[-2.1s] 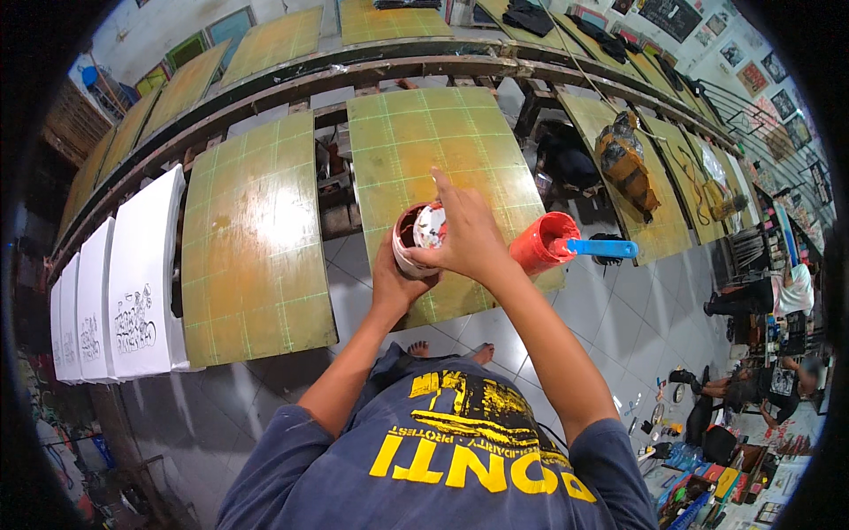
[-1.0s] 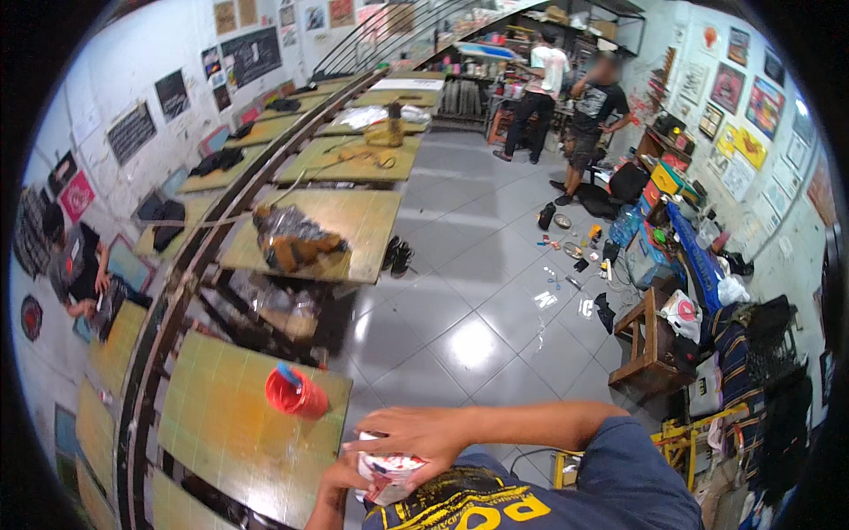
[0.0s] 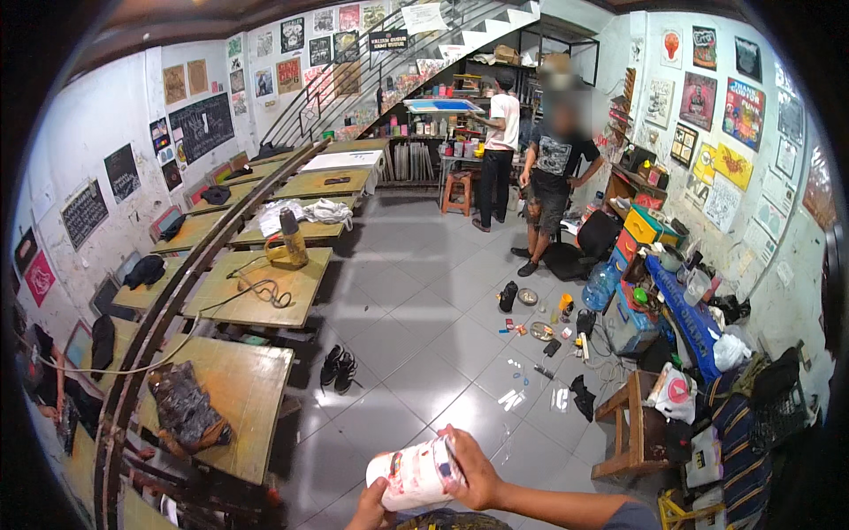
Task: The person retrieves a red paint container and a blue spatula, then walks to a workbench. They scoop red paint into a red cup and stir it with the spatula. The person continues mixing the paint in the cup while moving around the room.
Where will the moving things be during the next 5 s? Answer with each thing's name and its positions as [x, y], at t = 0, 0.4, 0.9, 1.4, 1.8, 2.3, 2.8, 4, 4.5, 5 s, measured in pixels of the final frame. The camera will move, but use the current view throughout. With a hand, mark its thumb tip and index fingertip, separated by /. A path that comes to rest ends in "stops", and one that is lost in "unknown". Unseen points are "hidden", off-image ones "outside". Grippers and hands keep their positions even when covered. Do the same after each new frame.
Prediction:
white paint tub with red stains: [414, 476] [442, 333] [436, 249] [402, 195] [416, 175] [414, 160] [406, 156] [395, 139] [392, 138] [383, 126]
left hand: [379, 478]/[388, 458] [432, 356]/[411, 313] [417, 251]/[433, 259] [397, 196]/[385, 190] [401, 177]/[407, 181] [406, 160]/[400, 163] [396, 159]/[402, 161] [384, 142]/[383, 147] [383, 139]/[389, 140] [372, 133]/[375, 139]
right hand: [441, 482]/[446, 425] [479, 321]/[485, 307] [449, 247]/[440, 217] [416, 185]/[418, 189] [423, 170]/[428, 163] [422, 156]/[427, 155] [412, 156]/[408, 145] [401, 134]/[398, 132] [396, 139]/[394, 137] [384, 128]/[385, 126]

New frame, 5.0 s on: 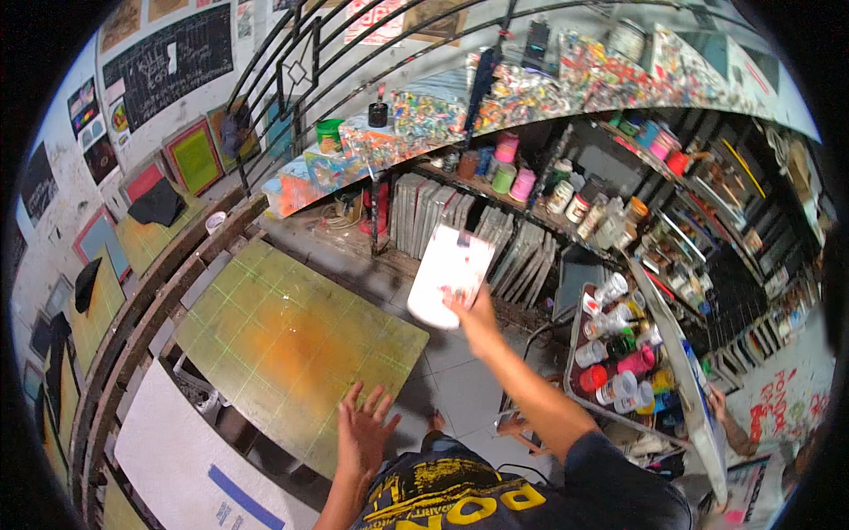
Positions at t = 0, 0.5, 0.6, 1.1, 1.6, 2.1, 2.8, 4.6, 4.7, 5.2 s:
white paint tub with red stains: [450, 276] [458, 88] [453, 80] [453, 74] hidden hidden hidden hidden hidden hidden
left hand: [337, 400]/[367, 382] [327, 410]/[314, 405] [316, 415]/[301, 417] outside outside outside outside unknown
right hand: [444, 298]/[461, 272] [431, 101]/[465, 98] [435, 92]/[467, 90] [433, 84]/[463, 79] [359, 147]/[353, 144] outside unknown

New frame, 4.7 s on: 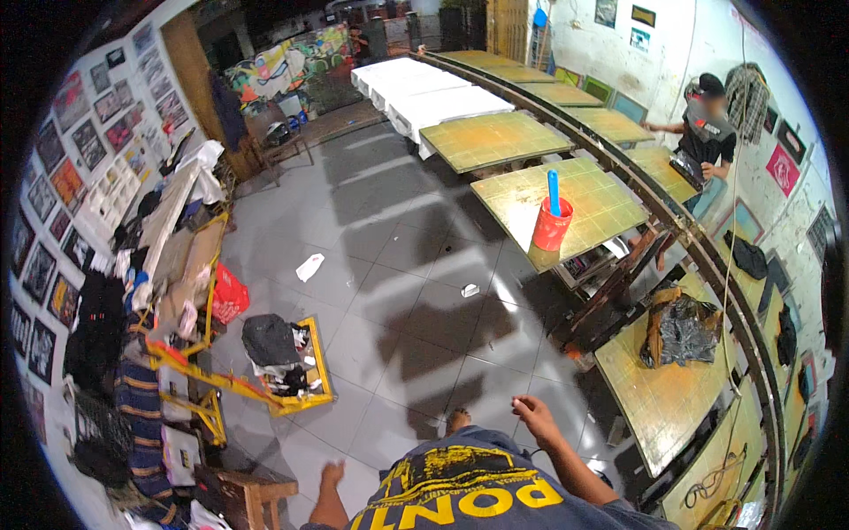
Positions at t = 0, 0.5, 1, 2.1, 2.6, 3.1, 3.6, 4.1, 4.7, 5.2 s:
red plastic paint cup: [552, 225] [552, 225] [552, 225] hidden [643, 466] outside outside outside hidden hidden
blue spatula: [553, 193] [553, 193] [553, 193] hidden [694, 434] outside outside hidden hidden hidden
left hand: [338, 459]/[328, 461] [376, 363]/[374, 359] [504, 222]/[513, 203] [589, 327]/[613, 305] [623, 444]/[650, 443] outside outside outside outside unknown
right hand: [508, 399]/[501, 398] [462, 332]/[448, 332] [459, 276]/[465, 278] [456, 380]/[491, 387] [496, 447]/[504, 445] outside outside outside outside unknown

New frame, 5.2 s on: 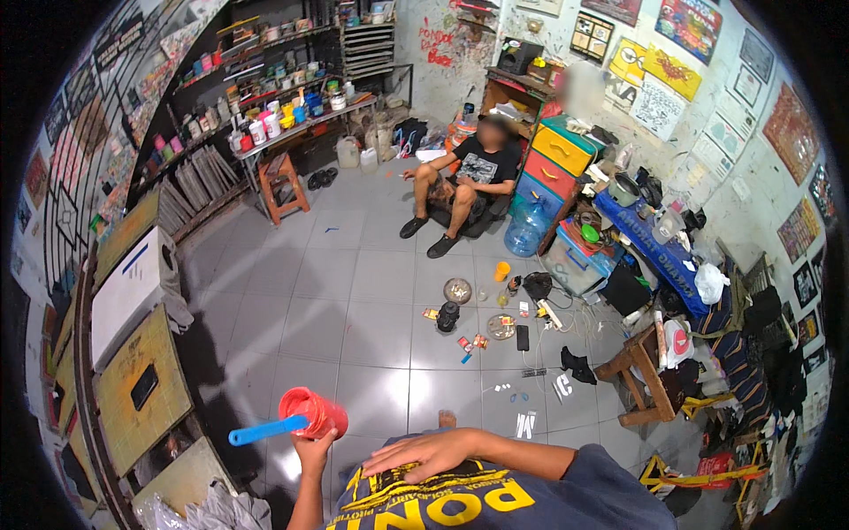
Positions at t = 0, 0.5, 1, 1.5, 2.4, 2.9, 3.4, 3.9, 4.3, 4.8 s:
red plastic paint cup: [313, 415] [307, 424] [345, 406] [385, 359] [446, 324] [443, 324] [437, 330] [436, 325] [437, 325] [431, 323]
blue spatula: [271, 429] [263, 453] [300, 440] [346, 384] [497, 294] [489, 276] [491, 293] [498, 287] [490, 275] [489, 292]
left hand: [334, 431]/[303, 411] [330, 435]/[302, 422] [374, 415]/[342, 405] [413, 376]/[373, 354] [464, 342]/[430, 310] [458, 340]/[420, 308] [457, 343]/[417, 311] [452, 340]/[416, 309] [451, 339]/[411, 309] [446, 336]/[407, 306]
right hand: [402, 478]/[365, 468] [447, 400]/[423, 410] [484, 359]/[455, 368] [453, 363]/[435, 301] [500, 279]/[492, 309] [516, 263]/[493, 294] [503, 269]/[484, 300] [507, 265]/[490, 295] [517, 253]/[491, 287] [509, 267]/[489, 300]

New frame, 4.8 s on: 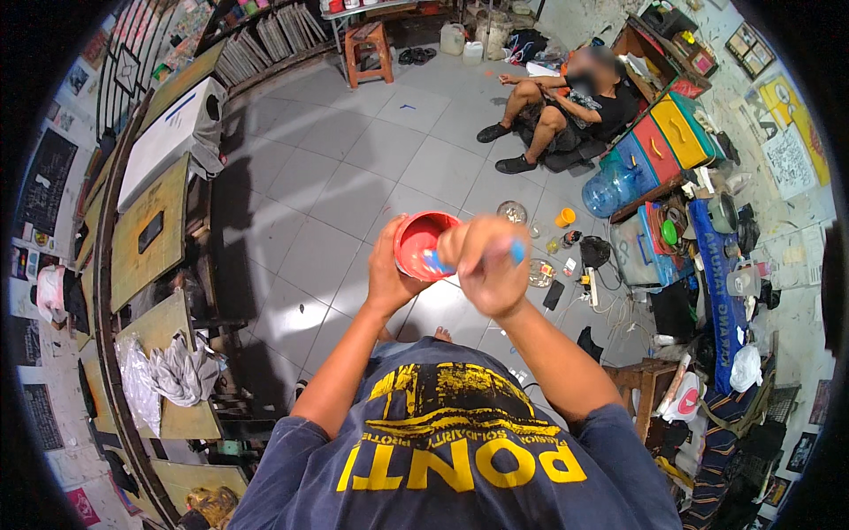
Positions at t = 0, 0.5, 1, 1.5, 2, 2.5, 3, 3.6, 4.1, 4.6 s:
red plastic paint cup: [427, 246] [422, 245] [422, 243] [422, 247] [407, 244] [401, 242] [402, 239] [383, 185] [329, 124] [324, 71]
blue spatula: [467, 257] [475, 251] [466, 230] [445, 214] [431, 240] [437, 232] [438, 226] [368, 104] [300, 72] [314, 13]
left hand: [441, 268]/[406, 217] [436, 268]/[401, 217] [439, 267]/[393, 218] [436, 270]/[395, 222] [429, 269]/[388, 218] [419, 266]/[378, 215] [425, 261]/[394, 213] [398, 209]/[367, 169] [340, 143]/[309, 115] [326, 89]/[313, 65]
right hand: [507, 236]/[472, 264] [481, 226]/[465, 250] [521, 228]/[475, 245] [479, 189]/[454, 230] [472, 207]/[446, 248] [449, 224]/[444, 254] [404, 214]/[421, 233] [369, 75]/[375, 119] [325, 38]/[321, 70] outside/[326, 12]

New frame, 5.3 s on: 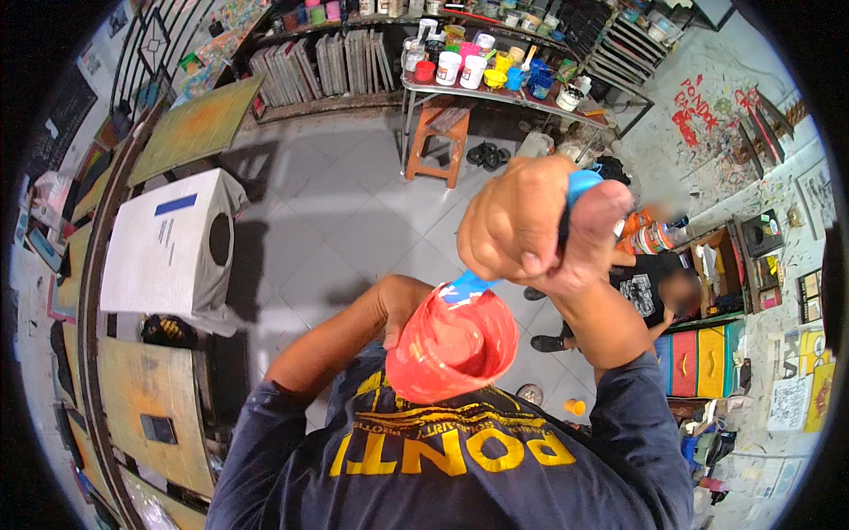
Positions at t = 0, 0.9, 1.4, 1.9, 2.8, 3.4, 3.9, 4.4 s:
red plastic paint cup: [451, 343] [396, 131] [414, 84] [403, 61] [384, 57] [427, 57] [425, 50] [414, 54]
blue spatula: [494, 268] [415, 43] outside outside outside outside outside outside
left hand: [387, 349]/[479, 333] [365, 150]/[410, 125] [385, 75]/[424, 80] [387, 64]/[403, 60] [357, 47]/[393, 59] [402, 51]/[439, 60] [412, 60]/[424, 43] [413, 68]/[411, 43]
right hand: [656, 200]/[542, 275] [478, 10]/[437, 40] outside outside/[410, 6] outside outside/[451, 4] outside/[456, 10] outside/[430, 5]

